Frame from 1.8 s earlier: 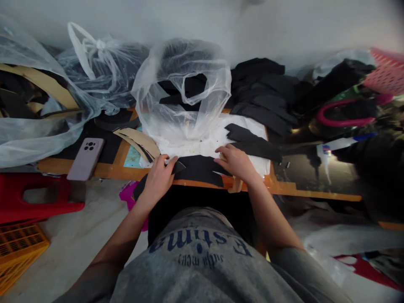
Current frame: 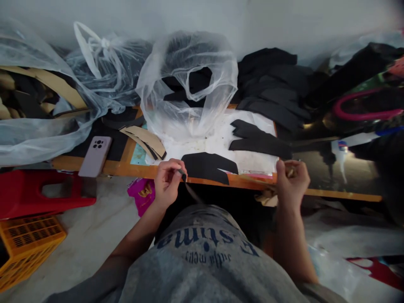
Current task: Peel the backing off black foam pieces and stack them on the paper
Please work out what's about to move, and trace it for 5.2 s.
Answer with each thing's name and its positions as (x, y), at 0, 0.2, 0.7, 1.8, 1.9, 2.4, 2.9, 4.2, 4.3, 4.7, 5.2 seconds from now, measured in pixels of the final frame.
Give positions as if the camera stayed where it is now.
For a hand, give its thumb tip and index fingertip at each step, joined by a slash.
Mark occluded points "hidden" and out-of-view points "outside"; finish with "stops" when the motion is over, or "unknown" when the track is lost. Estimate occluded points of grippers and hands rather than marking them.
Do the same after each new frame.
curved black foam strip: (191, 190) (195, 182) (202, 184) (202, 184) (202, 185) (205, 176) (200, 173) (199, 173) (199, 173) (201, 173) (197, 173)
bunch of tan backing paper: (243, 201) (248, 200) (216, 202) (214, 194) (214, 194) (240, 204) (232, 198) (232, 195) (232, 195) (234, 196) (225, 183)
left hand: (181, 172)/(180, 169) (196, 176)/(201, 173) (199, 180)/(208, 177) (198, 180)/(206, 179) (199, 182)/(208, 175) (185, 179)/(185, 174) (174, 168)/(172, 167) (174, 170)/(173, 166) (174, 170)/(173, 165) (175, 169)/(172, 163) (171, 176)/(170, 163)

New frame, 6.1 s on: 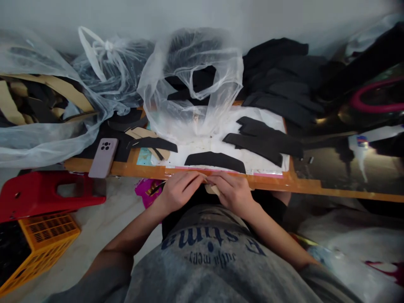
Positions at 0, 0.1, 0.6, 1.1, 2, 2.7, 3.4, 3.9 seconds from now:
curved black foam strip: (202, 182) (201, 182) (212, 194) (208, 176) (207, 161) (218, 160) stops
bunch of tan backing paper: (213, 189) (215, 190) (225, 204) (269, 194) (234, 206) (250, 189) stops
left hand: (195, 182)/(203, 177) (198, 183)/(208, 178) (212, 186)/(224, 183) (174, 170)/(173, 170) (185, 156)/(179, 157) (191, 158)/(189, 162) (191, 157)/(189, 161) (194, 159)/(189, 161)
right hand: (214, 185)/(203, 178) (216, 185)/(205, 181) (217, 188)/(222, 190) (295, 160)/(291, 170) (224, 180)/(227, 181) (242, 160)/(245, 151) (240, 162)/(241, 153) (242, 163)/(245, 155)

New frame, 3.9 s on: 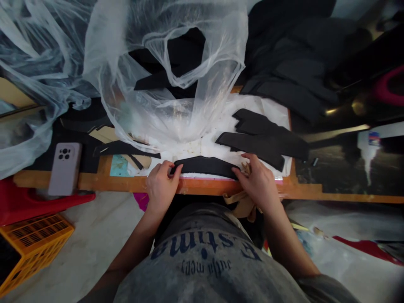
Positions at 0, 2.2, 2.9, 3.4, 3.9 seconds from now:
bunch of tan backing paper: (243, 200) hidden (245, 123) (253, 68) (249, 96)
open clear plastic bag: (168, 64) hidden (176, 59) (169, 46) (175, 52)

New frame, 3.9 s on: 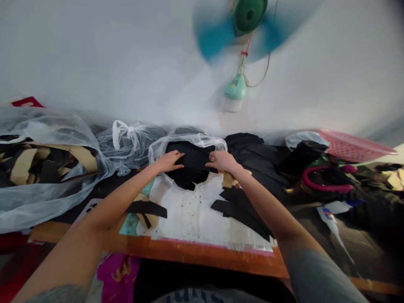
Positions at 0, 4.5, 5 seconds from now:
bunch of tan backing paper: (229, 178) (222, 163) (232, 176)
left hand: (184, 166)/(185, 155) (190, 184)/(192, 164) (195, 173)/(195, 157)
right hand: (207, 163)/(210, 158) (212, 141)/(212, 131) (209, 157)/(211, 157)

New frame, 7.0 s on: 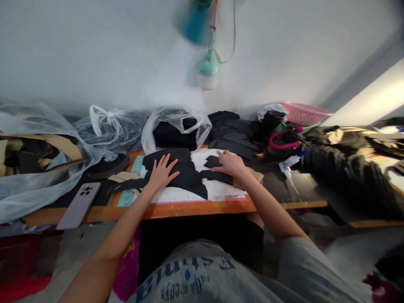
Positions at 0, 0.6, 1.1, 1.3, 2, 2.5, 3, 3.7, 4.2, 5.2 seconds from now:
bunch of tan backing paper: (248, 178) (259, 181) (254, 191) (255, 197) (278, 189) (271, 182) (266, 156) (264, 163) (259, 163) (250, 141)
small stack of black foam pieces: (220, 170) (225, 171) (228, 181) (226, 182) (235, 177) (238, 166) (241, 142) (235, 143) (237, 139) (238, 139)
left hand: (178, 171)/(178, 160) (184, 170)/(178, 158) (196, 175)/(193, 163) (202, 176)/(200, 164) (227, 178)/(229, 173) (234, 170)/(234, 161) (237, 140)/(236, 134) (229, 148)/(220, 137) (234, 147)/(222, 132) (235, 150)/(230, 130)
right hand: (208, 172)/(214, 156) (228, 183)/(231, 166) (229, 185)/(231, 174) (231, 185)/(231, 172) (246, 182)/(244, 175) (246, 171)/(248, 163) (248, 145)/(251, 140) (245, 155)/(251, 138) (244, 144)/(251, 138) (243, 121)/(245, 119)

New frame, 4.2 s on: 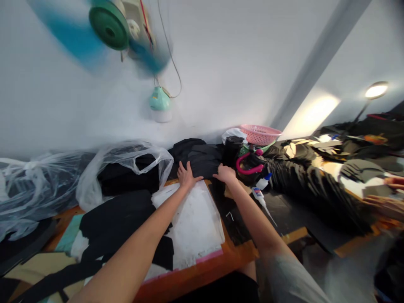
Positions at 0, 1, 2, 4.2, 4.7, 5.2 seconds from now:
bunch of tan backing paper: (230, 191) (217, 167) (248, 199) (174, 234) (185, 243) (203, 249)
thick stack of black foam pieces: (119, 222) (119, 222) (119, 222) (121, 217) (128, 225) (126, 226)
left hand: (202, 177)/(188, 162) (204, 180)/(195, 158) (207, 180)/(200, 161) unknown
right hand: (211, 172)/(217, 164) (206, 148)/(208, 145) (228, 179)/(224, 177) (135, 240)/(148, 207) (146, 241)/(156, 216) (154, 260)/(159, 220)

